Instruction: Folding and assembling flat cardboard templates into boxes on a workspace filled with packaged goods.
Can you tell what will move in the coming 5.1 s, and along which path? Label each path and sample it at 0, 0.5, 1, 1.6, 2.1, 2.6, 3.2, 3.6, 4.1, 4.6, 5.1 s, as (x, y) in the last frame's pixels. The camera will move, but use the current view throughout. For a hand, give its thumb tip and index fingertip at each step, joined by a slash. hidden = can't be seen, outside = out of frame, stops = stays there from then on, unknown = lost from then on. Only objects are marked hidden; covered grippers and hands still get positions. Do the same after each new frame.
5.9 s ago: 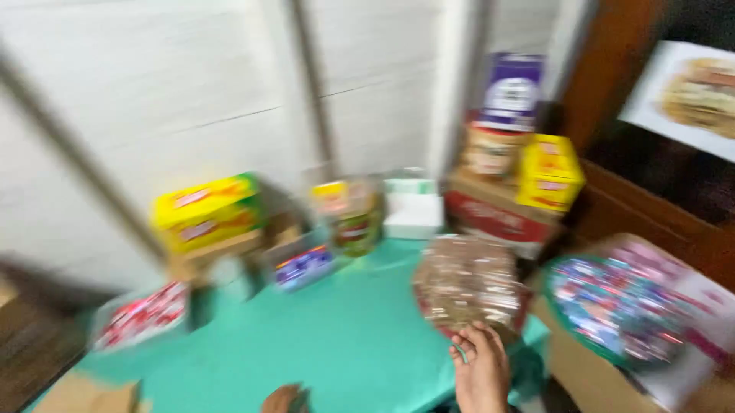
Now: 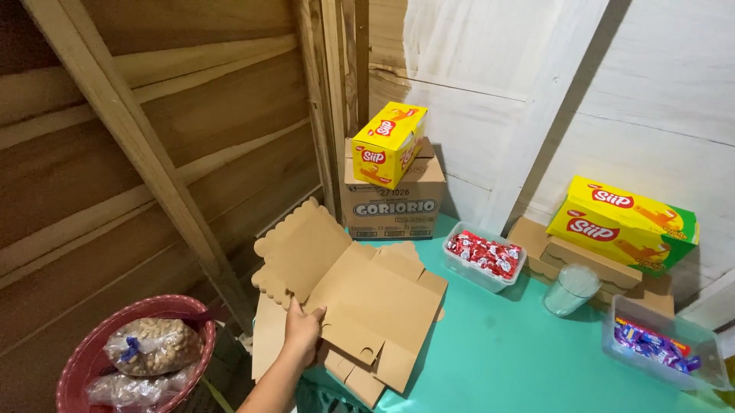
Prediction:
flat brown cardboard box template with scalloped edge: (354, 293) (366, 281) (471, 312) outside outside outside outside outside outside (624, 402) outside
left hand: (324, 306)/(302, 293) (331, 301)/(312, 315) (432, 344)/(414, 340) (461, 364)/(456, 359) outside/(536, 407) (509, 391)/(474, 342) (488, 354)/(470, 335) (478, 350)/(474, 324) (472, 358)/(470, 356) (472, 335)/(471, 333) (469, 349)/(472, 352)

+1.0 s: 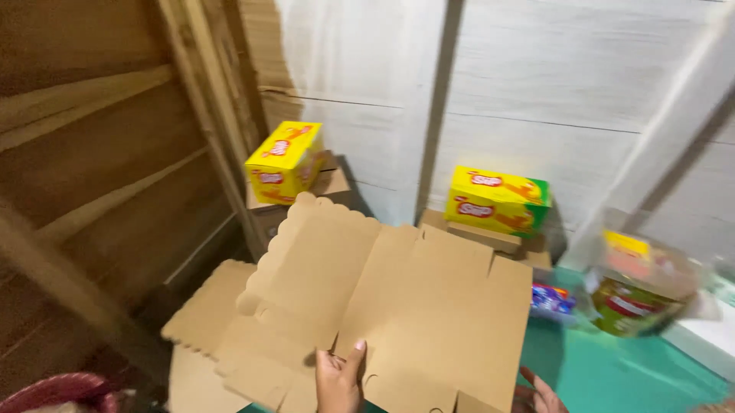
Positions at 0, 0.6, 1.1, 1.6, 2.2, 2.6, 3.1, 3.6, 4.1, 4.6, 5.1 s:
flat brown cardboard box template with scalloped edge: (390, 304) (496, 393) (499, 392) (494, 395) (495, 394) (495, 394) (495, 403) (522, 348) (507, 391) (500, 398) (502, 394)
left hand: (360, 344)/(344, 345) (393, 356)/(391, 352) (463, 386)/(459, 375) (437, 368)/(403, 331) (415, 339)/(400, 326) (406, 338)/(400, 314) (400, 347)/(399, 345) (394, 325)/(394, 324) (396, 339)/(400, 341) (444, 364)/(442, 354) (478, 393)/(470, 355)
right hand: (561, 396)/(527, 369) outside/(609, 392) (483, 407)/(487, 376) (548, 397)/(573, 378) (590, 395)/(620, 391) (605, 398)/(614, 386) outside (677, 407)/(680, 407) outside (560, 411)/(569, 390) (483, 392)/(490, 363)

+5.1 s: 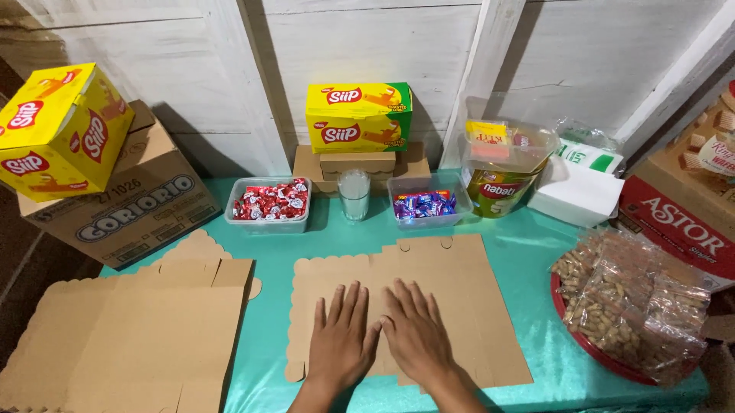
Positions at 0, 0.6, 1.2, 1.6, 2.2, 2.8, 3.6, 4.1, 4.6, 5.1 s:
left hand: (378, 323)/(365, 289) (336, 316)/(316, 285) (285, 398)/(296, 362) (286, 377)/(296, 366) (288, 350)/(289, 348) (287, 350)/(294, 346) (329, 396)/(331, 354) (320, 365)/(324, 367) (322, 337)/(315, 342) (323, 344)/(323, 340)
right hand: (385, 318)/(388, 287) (443, 292)/(464, 268) (307, 391)/(304, 362) (302, 369)/(297, 366) (309, 359)/(297, 351) (311, 368)/(303, 354) (358, 381)/(353, 350) (362, 367)/(359, 358) (373, 340)/(364, 331) (363, 347)/(343, 350)

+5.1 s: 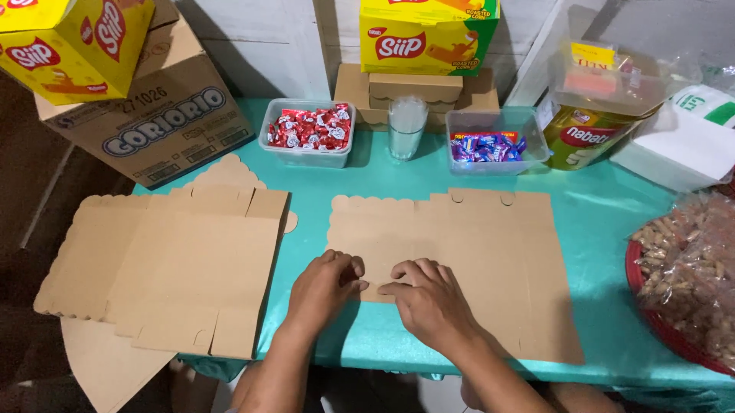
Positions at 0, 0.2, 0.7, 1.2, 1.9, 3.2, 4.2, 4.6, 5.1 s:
flat brown cardboard box template with scalloped edge: (448, 271) (446, 272) (440, 272) (440, 271) (442, 269) (408, 271) (417, 261) stops
left hand: (359, 286)/(359, 282) (359, 286)/(360, 281) (345, 276)/(345, 280) (400, 299)/(411, 290) (419, 300)/(414, 305) (383, 281)/(388, 272) (439, 293)/(433, 306) (433, 283)/(438, 296) (430, 279)/(433, 288)
right hand: (401, 294)/(380, 295) (404, 293)/(380, 293) (463, 345)/(446, 286) (448, 348)/(434, 295) (450, 296)/(449, 299) (477, 326)/(467, 290) (489, 292)/(486, 301) (488, 286)/(491, 305) (492, 282)/(490, 291)

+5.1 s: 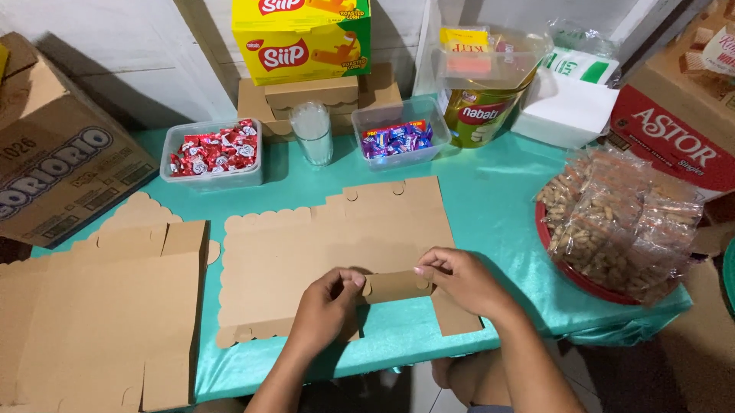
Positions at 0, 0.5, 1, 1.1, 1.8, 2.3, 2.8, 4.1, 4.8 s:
flat brown cardboard box template with scalloped edge: (340, 264) (339, 262) (340, 261) (339, 259) (345, 272) (349, 266) (348, 265) (343, 266) (382, 284)
left hand: (358, 279)/(363, 288) (360, 281)/(361, 262) (365, 288)/(365, 270) (366, 288)/(365, 268) (374, 311)/(391, 296) (456, 337)/(445, 288) (436, 295)/(438, 287) (436, 290)/(431, 273) (258, 269)/(253, 248)
right hand: (418, 269)/(419, 278) (408, 277)/(403, 269) (396, 279)/(397, 277) (396, 278)/(396, 277) (477, 337)/(466, 290) (479, 337)/(460, 289) (461, 283)/(469, 286) (443, 256)/(432, 250) (332, 292)/(319, 277)

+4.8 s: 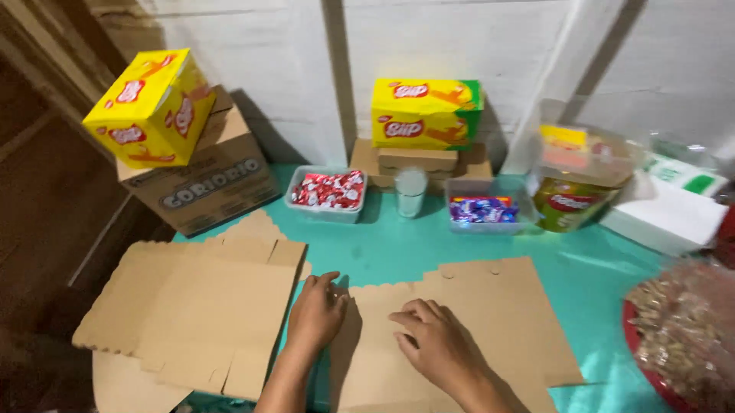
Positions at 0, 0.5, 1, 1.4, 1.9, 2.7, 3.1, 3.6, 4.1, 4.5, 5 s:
flat brown cardboard box template with scalloped edge: (448, 340) (439, 330) stops
left hand: (339, 294)/(338, 275) (338, 284)/(337, 268) (336, 290)/(339, 286) (332, 298)/(337, 293) (336, 285)/(338, 276) (345, 274)/(350, 262) (341, 279)/(352, 281) (354, 292)/(360, 284) (361, 293)/(366, 289) (358, 284)/(365, 282) (416, 284)/(421, 272)
right hand: (401, 333)/(392, 316) (353, 297)/(358, 267) (351, 289)/(347, 285) (348, 295)/(346, 295) (377, 287)/(370, 280) (416, 281)/(411, 267) (420, 286)/(413, 288) (401, 294)/(397, 293) (397, 293)/(389, 291) (414, 291)/(408, 284) (448, 276)/(449, 258)

